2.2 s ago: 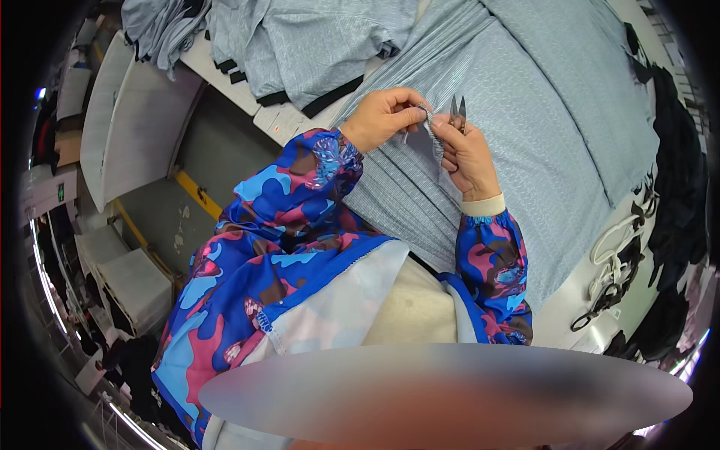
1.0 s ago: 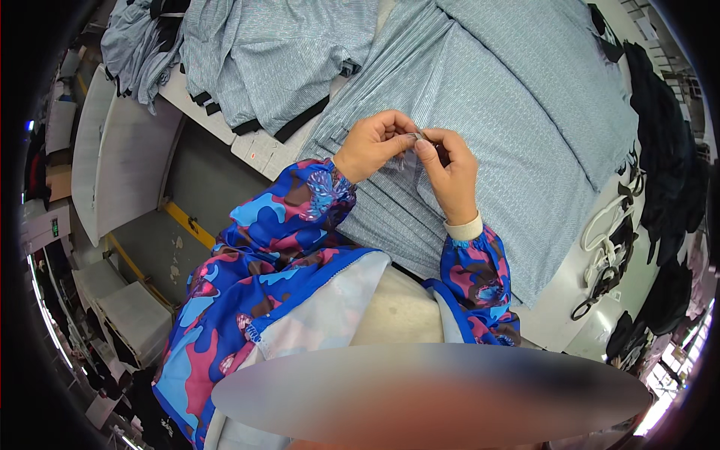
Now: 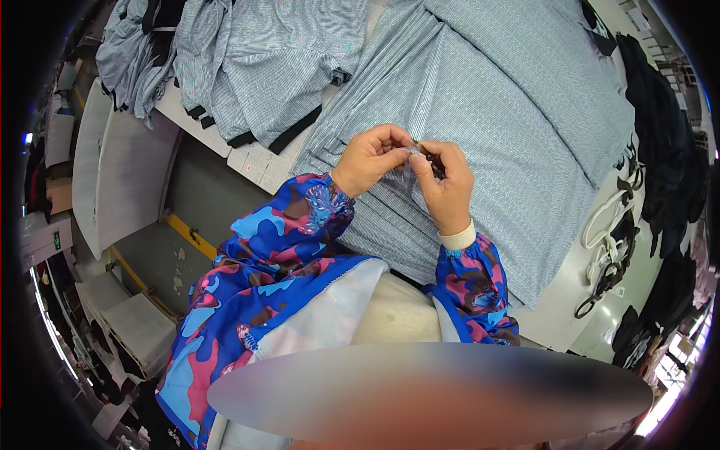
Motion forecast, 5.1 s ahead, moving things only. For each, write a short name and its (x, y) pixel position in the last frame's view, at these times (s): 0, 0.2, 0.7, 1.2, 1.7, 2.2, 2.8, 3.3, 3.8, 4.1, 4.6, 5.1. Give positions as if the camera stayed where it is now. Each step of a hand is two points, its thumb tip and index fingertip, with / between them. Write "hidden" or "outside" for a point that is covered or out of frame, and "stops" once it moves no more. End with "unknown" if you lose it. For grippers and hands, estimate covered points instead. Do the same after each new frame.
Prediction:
metal thread snips: (432, 160) (432, 160) (431, 145) (447, 141) (452, 142) (434, 145) (431, 156) (373, 152) (363, 154) (359, 150) (366, 145) (432, 172)
gray-blue polo shirt: (506, 146) (507, 146) (498, 156) (495, 151) (494, 146) (485, 144) (482, 141) (477, 139) (467, 140) (464, 139) (471, 136) (481, 146)
left hand: (406, 153)/(410, 145) (408, 152)/(413, 143) (391, 122)/(401, 117) (319, 151)/(320, 140) (336, 147)/(333, 142) (338, 141)/(331, 135) (343, 130)/(338, 129) (351, 132)/(350, 130) (345, 140)/(345, 140) (350, 142)/(348, 142) (358, 147)/(355, 148) (289, 148)/(290, 137)
right hand: (414, 157)/(423, 149) (416, 155)/(425, 149) (417, 145)/(421, 138) (433, 141)/(434, 143) (440, 143)/(440, 147) (423, 148)/(421, 150) (409, 155)/(418, 143) (375, 141)/(367, 152) (364, 137)/(358, 162) (357, 129)/(352, 155) (369, 123)/(359, 147) (413, 176)/(421, 150)

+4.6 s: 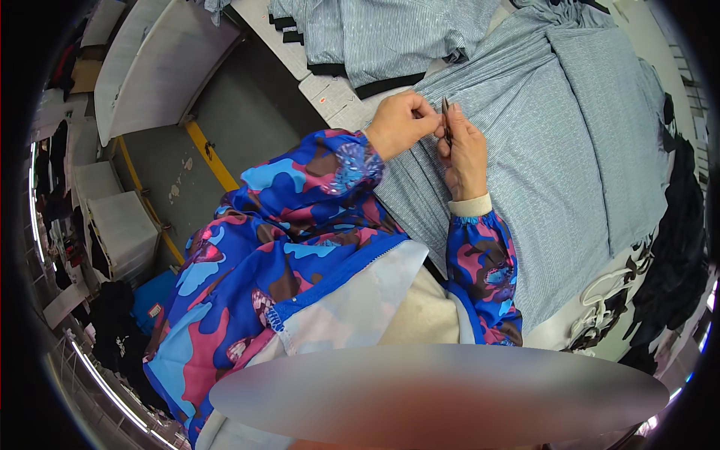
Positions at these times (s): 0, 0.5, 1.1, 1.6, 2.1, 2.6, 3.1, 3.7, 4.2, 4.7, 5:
metal thread snips: (447, 121) (493, 172) (482, 167) (569, 197) (615, 219) (641, 233) (578, 276) (527, 333) (525, 333) (543, 337) (540, 336)
gray-blue polo shirt: (540, 157) (545, 169) (543, 168) (538, 161) (506, 176) (506, 176) (506, 176) hidden hidden hidden hidden
gray-blue polo shirt: (619, 129) (619, 129) (619, 129) (619, 129) (619, 129) (607, 139) (633, 215) (559, 260) (561, 266) (576, 273) (575, 272)
left hand: (437, 120)/(432, 120) (368, 91)/(374, 82) (370, 90)/(371, 85) (365, 84)/(368, 80) (460, 161)/(491, 148) (447, 149)/(471, 126) (454, 149)/(469, 118) (436, 105)/(455, 85) (502, 194)/(523, 194) (535, 322)/(535, 313) (539, 317)/(532, 311)
right hand: (459, 104)/(438, 120) (475, 168)/(492, 149) (472, 169)/(481, 156) (491, 165)/(485, 152) (593, 250)/(591, 242) (641, 227)/(638, 229) (568, 277)/(569, 273) (522, 328)/(525, 322) (518, 327)/(524, 323) (537, 329)/(539, 323) (538, 327)/(541, 326)

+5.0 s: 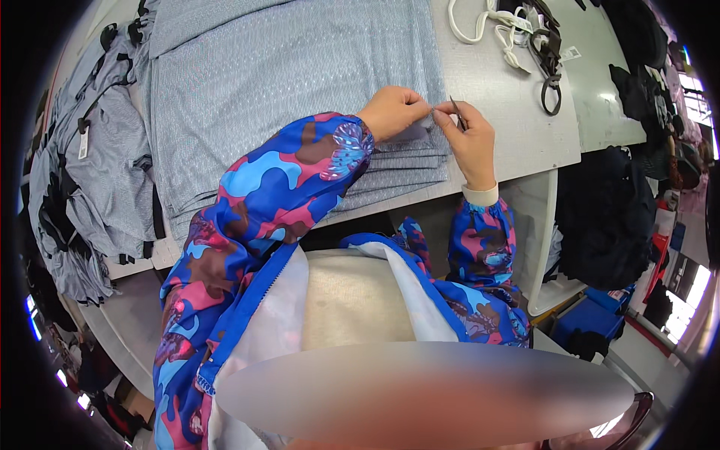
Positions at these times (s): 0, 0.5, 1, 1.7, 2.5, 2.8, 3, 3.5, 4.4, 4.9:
metal thread snips: (459, 115) (469, 122) (457, 128) (464, 139) (451, 133) (450, 130) (454, 131) (469, 138) (468, 133) (453, 125)
left hand: (428, 110)/(423, 115) (428, 107)/(424, 118) (432, 112)/(428, 120) (431, 114)/(426, 121) (433, 119)/(423, 124) (434, 117)/(425, 125) (433, 115)/(421, 125) (432, 114)/(425, 123) (430, 109)/(423, 121) (410, 84)/(413, 96)
right hand: (440, 116)/(443, 109) (446, 124)/(448, 117) (441, 121)/(447, 114) (452, 137)/(463, 126) (442, 137)/(450, 120) (440, 135)/(446, 120) (441, 134)/(446, 122) (457, 135)/(463, 125) (452, 132)/(456, 124) (437, 124)/(441, 112)

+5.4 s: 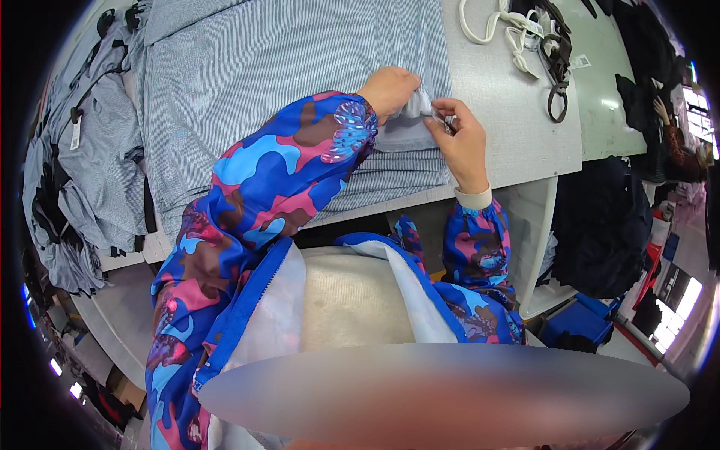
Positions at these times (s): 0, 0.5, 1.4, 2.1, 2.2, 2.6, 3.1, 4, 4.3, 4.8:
metal thread snips: (448, 124) (457, 112) (457, 132) (453, 125) (460, 126) (464, 131) (454, 139) (457, 138) (453, 126) (437, 150)
left hand: (415, 78)/(414, 90) (430, 92)/(422, 99) (425, 91)/(419, 94) (429, 96)/(422, 97) (429, 96)/(422, 98) (424, 91)/(419, 94) (394, 113)/(403, 112) (420, 124)/(422, 127) (421, 129)/(421, 128) (420, 113)/(422, 115)
right hand: (428, 122)/(437, 107) (438, 117)/(436, 109) (443, 129)/(457, 116) (443, 122)/(449, 116) (445, 121)/(450, 116) (449, 127)/(453, 116) (441, 134)/(444, 127) (440, 132)/(444, 121) (434, 121)/(438, 112) (429, 140)/(435, 130)

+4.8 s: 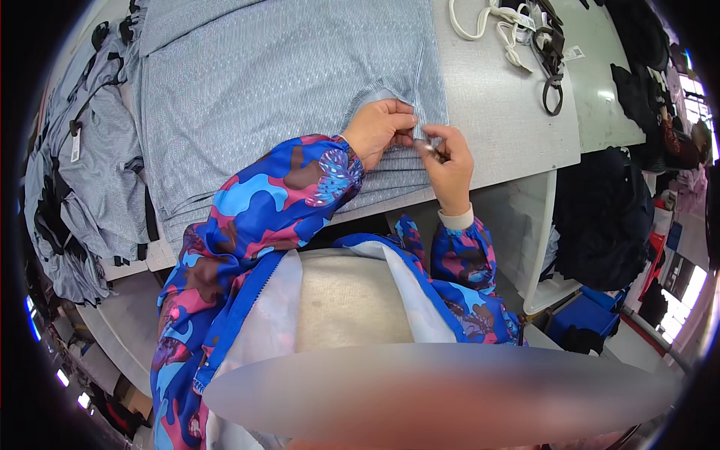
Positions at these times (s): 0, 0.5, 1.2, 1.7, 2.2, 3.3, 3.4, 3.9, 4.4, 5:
metal thread snips: (432, 150) (464, 136) (474, 105) (481, 112) outside (476, 119) (481, 130) (485, 119) (492, 65) (543, 81)
gray-blue polo shirt: (287, 73) (284, 84) (264, 96) (267, 90) (274, 79) hidden hidden hidden hidden hidden
gray-blue polo shirt: (191, 16) (191, 16) (191, 16) (191, 16) outside (275, 120) (280, 124) (291, 110) (268, 92) (335, 90)
left hand: (413, 114)/(416, 115) (274, 161)/(267, 128) (187, 198)/(178, 178) (166, 206)/(161, 206) (211, 188)/(198, 160) (209, 179)/(199, 149) (213, 199)/(209, 170) (186, 182)/(183, 181) (327, 135)/(321, 103) (186, 41)/(187, 27)
right hand: (424, 140)/(429, 130) (447, 138)/(456, 131) (458, 109)/(460, 93) (473, 119)/(466, 115) outside (463, 127)/(460, 117) (469, 136)/(466, 125) (470, 125)/(469, 117) (471, 65)/(468, 62) (520, 70)/(520, 63)

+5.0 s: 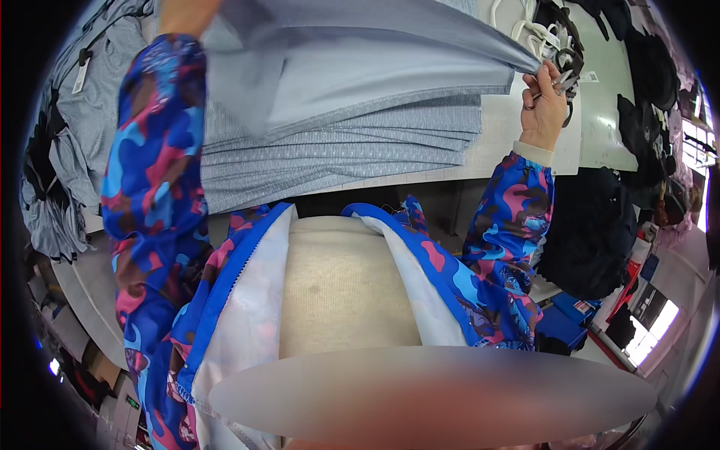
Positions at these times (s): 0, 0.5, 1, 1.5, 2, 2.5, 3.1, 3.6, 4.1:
metal thread snips: (562, 82) (561, 86) (507, 76) (496, 82) (501, 53) (484, 84) (511, 38) outside outside
gray-blue polo shirt: (371, 51) (310, 26) (274, 38) (309, 29) (310, 46) (311, 42) (292, 36) stops
left hand: outside (133, 49)/(142, 37) (149, 94)/(158, 91) (144, 106)/(152, 102) (153, 126)/(149, 136) (154, 131)/(146, 128) (172, 109)/(163, 90) (190, 123)/(177, 95) (192, 128)/(178, 102)
right hand: (543, 68)/(542, 62) (545, 78)/(546, 71) (491, 72)/(487, 65) (481, 80)/(472, 79) (486, 54)/(484, 66) (464, 87)/(474, 88) (495, 37)/(491, 45) outside outside

